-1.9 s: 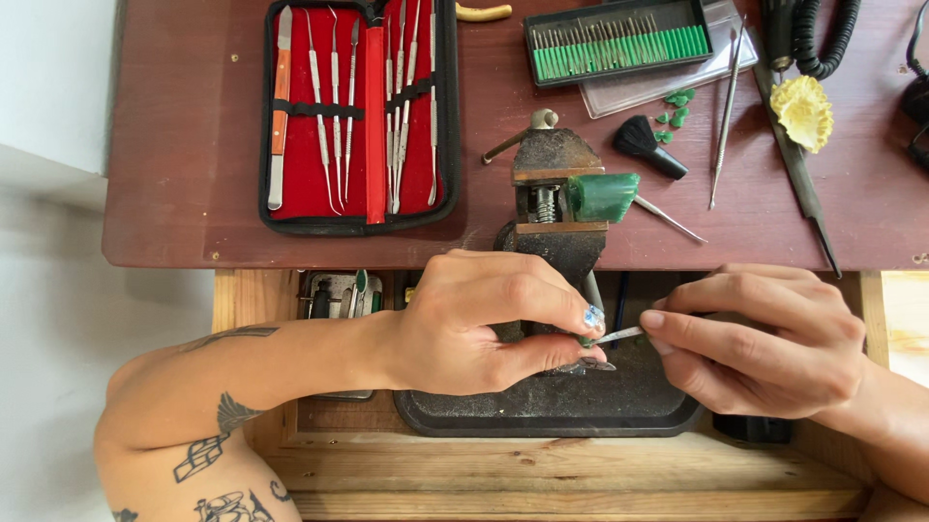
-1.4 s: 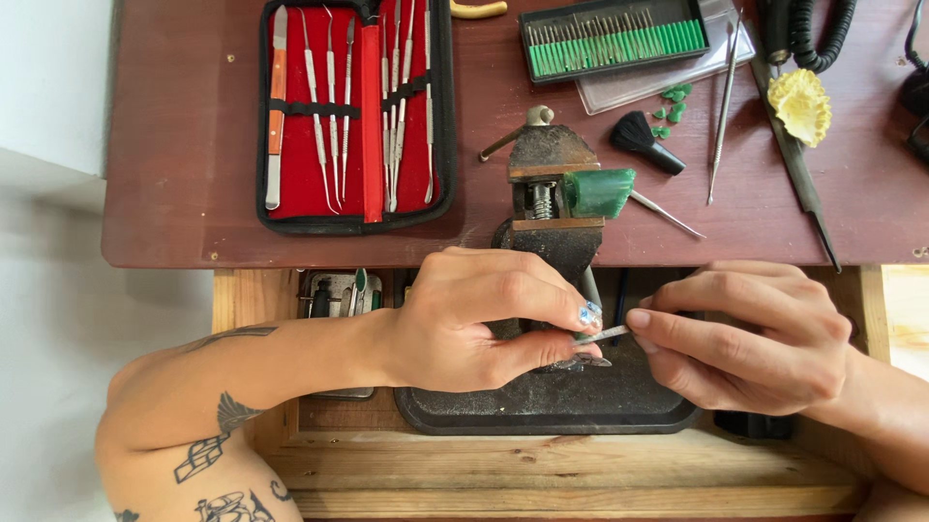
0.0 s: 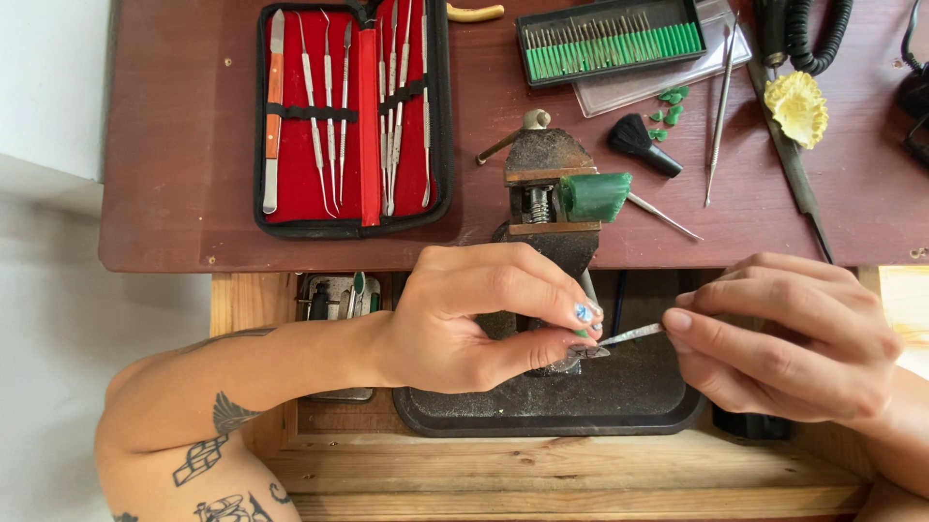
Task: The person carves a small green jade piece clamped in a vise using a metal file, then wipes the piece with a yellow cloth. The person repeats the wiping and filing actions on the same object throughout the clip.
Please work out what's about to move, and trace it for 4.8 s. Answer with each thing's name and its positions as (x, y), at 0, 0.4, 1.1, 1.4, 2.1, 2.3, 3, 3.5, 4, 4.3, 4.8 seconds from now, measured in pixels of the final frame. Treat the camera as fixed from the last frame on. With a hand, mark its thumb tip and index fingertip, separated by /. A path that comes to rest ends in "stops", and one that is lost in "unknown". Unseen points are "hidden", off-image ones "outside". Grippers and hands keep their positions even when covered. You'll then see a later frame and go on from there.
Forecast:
thin metal needle file: (650, 329) (648, 327) (635, 332) (629, 330) (684, 167) (672, 167) (686, 202) stops
slim blue-handled tool: (618, 302) (618, 302) (618, 302) (618, 302) (618, 302) (618, 302) (618, 302) (620, 310) (628, 372) (626, 401) (623, 372)
left hand: (578, 343)/(582, 320) (574, 343)/(578, 333) (580, 347)/(581, 340) (588, 349)/(584, 335) (581, 456)/(601, 466) (571, 466)/(599, 499) (513, 385)/(533, 408) (522, 358)/(540, 351) (518, 346)/(524, 340) (516, 346)/(521, 344) (521, 353)/(527, 343)
right hand: (685, 335)/(674, 314) (685, 328)/(668, 315) (673, 338)/(655, 317) (665, 335)/(648, 313) (723, 188)/(703, 170) (691, 184)/(680, 170) (764, 185)/(794, 200) (649, 313)/(626, 303) (615, 370)/(616, 355) (584, 395)/(571, 380) (582, 370)/(582, 366)

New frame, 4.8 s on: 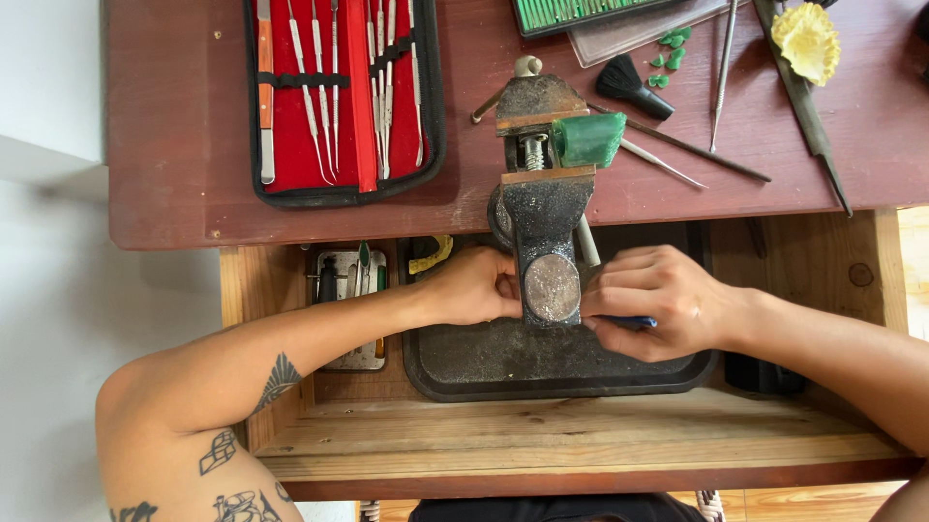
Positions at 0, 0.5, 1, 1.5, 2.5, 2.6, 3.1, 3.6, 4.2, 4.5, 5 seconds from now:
slim blue-handled tool: (627, 320) (610, 313) (618, 314) (633, 302) (625, 335) (626, 338) (622, 346) (621, 337) (623, 337) stops
left hand: (528, 315)/(533, 305) (524, 308)/(526, 300) (526, 301)/(535, 294) (528, 297)/(543, 289) (532, 302)/(541, 274) (528, 302)/(534, 280) (528, 301)/(524, 289) (522, 296)/(526, 286) (522, 297)/(528, 286) (520, 296)/(527, 287) (524, 300)/(532, 298)
right hand: (586, 323)/(586, 318) (580, 311)/(596, 307) (581, 311)/(588, 302) (593, 301)/(594, 299) (580, 325)/(588, 316) (577, 325)/(593, 320) (572, 328)/(608, 327) (573, 325)/(606, 322) (573, 329)/(604, 323) (573, 328)/(604, 320) (584, 317)/(590, 308)

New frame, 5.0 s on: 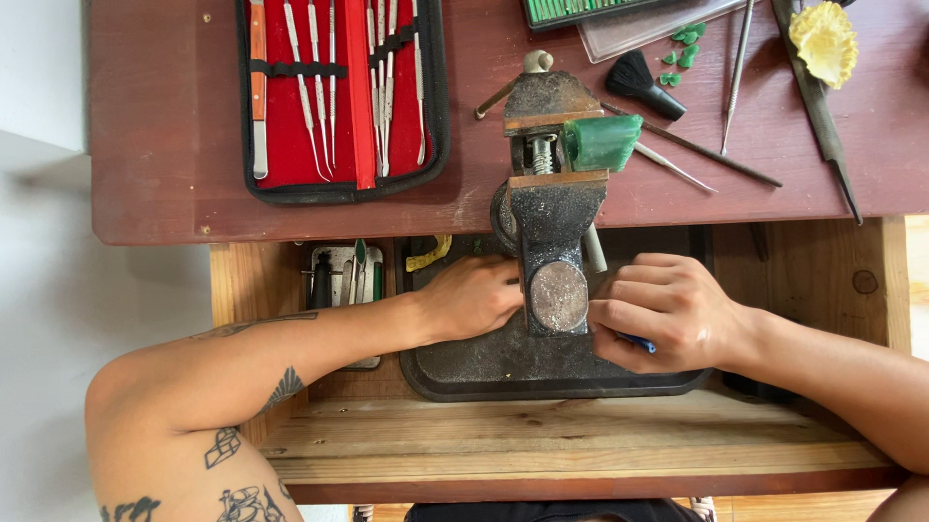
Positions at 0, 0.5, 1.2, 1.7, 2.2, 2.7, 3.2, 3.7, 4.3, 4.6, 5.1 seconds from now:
slim blue-handled tool: (633, 341) (638, 341) (638, 343) (640, 346) (639, 341) (638, 341) (654, 354) (652, 359) (660, 353) (650, 350) (646, 354)
left hand: (523, 301)/(532, 299) (531, 292)/(533, 285) (530, 295)/(542, 276) (533, 294)/(536, 280) (532, 296)/(547, 274) (529, 295)/(535, 289) (526, 290)/(534, 288) (521, 289)/(516, 292) stops
right hand: (588, 324)/(594, 314) (592, 333)/(592, 322) (588, 327)/(593, 318) (586, 333)/(592, 323) (586, 334)/(589, 318) (588, 333)/(592, 320) (595, 339)/(594, 326) (593, 342)/(591, 328) (602, 339)/(596, 328) (593, 339)/(594, 326) (592, 341)/(593, 330)

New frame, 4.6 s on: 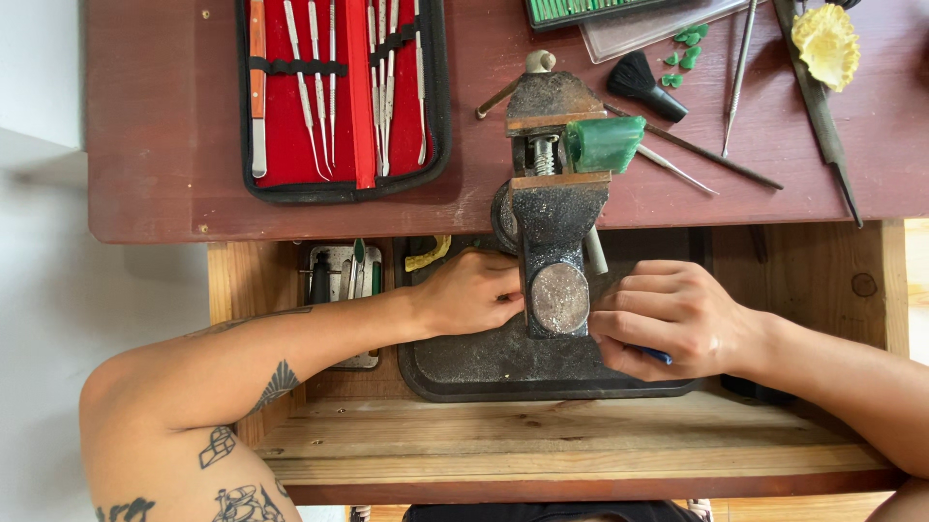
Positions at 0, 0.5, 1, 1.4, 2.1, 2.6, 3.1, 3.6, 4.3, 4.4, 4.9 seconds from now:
slim blue-handled tool: (650, 352) (646, 355) (645, 330) (649, 346) (659, 350) (661, 366) (663, 353) (665, 351) (662, 351) (663, 352) (622, 316)
left hand: (530, 291)/(516, 297) (527, 291)/(516, 298) (528, 296)/(525, 294) (526, 303)/(521, 303) (529, 295)/(529, 294) (527, 293)/(521, 296) (528, 293)/(529, 291) (530, 293)/(533, 291) (525, 290)/(519, 297) (529, 291)/(532, 292) (540, 326)/(541, 321)
right hand: (593, 342)/(595, 328) (592, 343)/(594, 332) (591, 322)/(589, 319) (590, 341)/(588, 334) (598, 335)/(613, 329) (592, 341)/(608, 336) (596, 337)/(604, 332) (598, 334)/(603, 329) (600, 328)/(613, 329) (603, 335)/(609, 328) (623, 286)/(631, 290)

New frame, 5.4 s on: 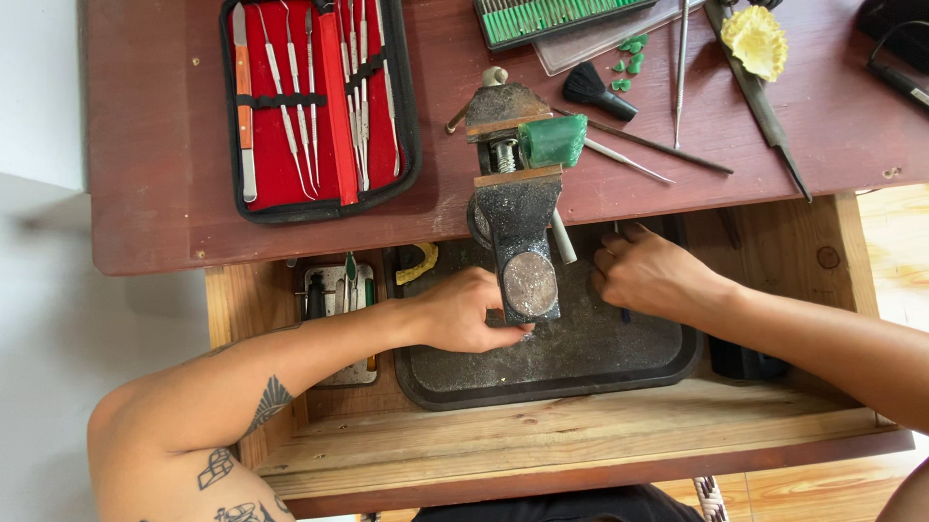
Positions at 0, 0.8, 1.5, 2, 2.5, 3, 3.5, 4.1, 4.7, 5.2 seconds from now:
small green carved piece: hidden hidden hidden (613, 378) (595, 375) (540, 398) hidden hidden hidden hidden
slim blue-handled tool: (624, 307) (654, 356) stops
yellow dental model: (755, 42) (758, 35) (714, 301) (638, 322) (655, 334) (632, 317) (614, 313) (630, 340) (626, 341) (606, 343)
left hand: (531, 336)/(519, 335) (525, 375)/(536, 364) (569, 505)/(587, 507) (600, 414)/(500, 302) (589, 408)/(538, 313) (545, 417)/(556, 373) (552, 489)/(598, 460) (612, 363)/(620, 368) (598, 373)/(605, 351) (590, 383)/(582, 368)
right hand: (611, 279)/(617, 281) (745, 57)/(777, 39) (763, 296)/(771, 240) (694, 308)/(688, 282) (732, 278)/(689, 282) (636, 319)/(656, 269) (614, 321)/(643, 288) (623, 334)/(650, 303) (619, 338)/(636, 303) (626, 354)/(639, 325)

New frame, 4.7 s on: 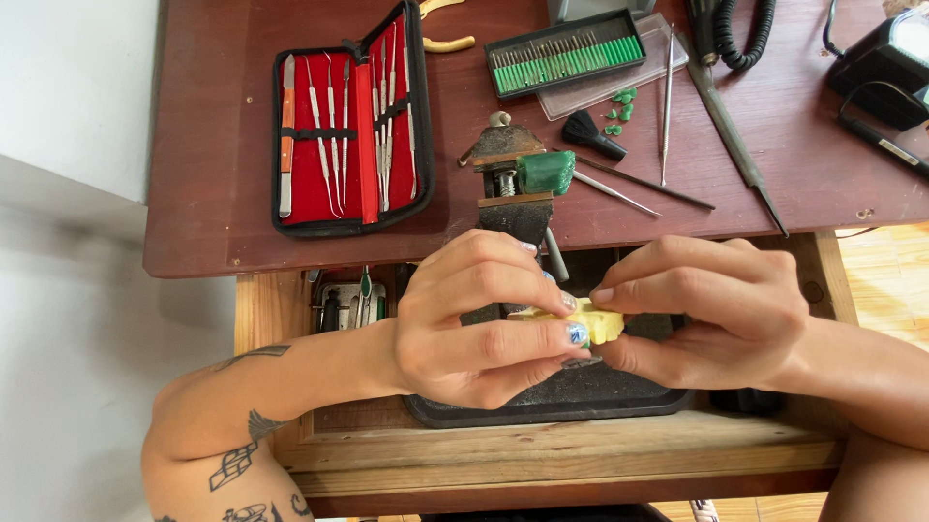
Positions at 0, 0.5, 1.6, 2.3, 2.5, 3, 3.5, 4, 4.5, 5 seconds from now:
small green carved piece: hidden hidden (575, 359) (611, 375) (602, 371) (586, 321) (575, 319) (558, 373) (567, 394) (561, 390)
yellow dental model: (588, 322) (576, 326) (573, 324) (584, 349) (581, 349) (564, 305) (553, 301) (532, 345) (550, 364) (556, 356)
left hand: (568, 354)/(573, 332) (561, 362)/(555, 349) (577, 387)/(550, 338) (564, 425)/(573, 368) (571, 406)/(566, 362) (566, 352)/(548, 315) (539, 339)/(541, 306) (495, 360)/(557, 343) (525, 384)/(564, 359) (525, 365)/(560, 369)
right hand: (591, 332)/(608, 303) (599, 349)/(609, 322) (600, 344)/(592, 303) (624, 344)/(598, 316) (607, 340)/(598, 312) (606, 343)/(603, 317) (622, 334)/(618, 308) (591, 359)/(602, 345) (624, 380)/(598, 360) (637, 384)/(596, 365)

